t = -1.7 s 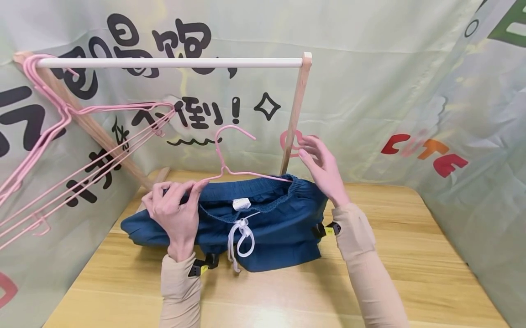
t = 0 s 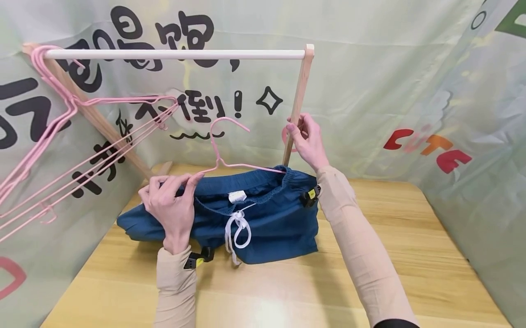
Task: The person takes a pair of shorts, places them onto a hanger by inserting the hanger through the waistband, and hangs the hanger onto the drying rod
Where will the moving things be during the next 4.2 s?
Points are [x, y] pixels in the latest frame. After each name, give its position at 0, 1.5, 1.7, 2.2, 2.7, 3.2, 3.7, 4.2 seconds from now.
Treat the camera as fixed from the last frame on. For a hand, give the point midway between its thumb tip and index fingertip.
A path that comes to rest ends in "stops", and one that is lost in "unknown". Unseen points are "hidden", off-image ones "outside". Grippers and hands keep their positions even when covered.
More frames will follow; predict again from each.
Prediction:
blue shorts with white drawstring: [230, 219] [161, 199] [158, 190] [158, 175] [159, 175] [159, 178] [157, 180] [156, 181]
pink wire hanger: [219, 159] [136, 113] [131, 103] [132, 87] [135, 92] [135, 96] [134, 100] [133, 100]
left hand: [200, 173] [112, 138] [109, 130] [112, 110] [116, 114] [117, 118] [118, 123] [118, 124]

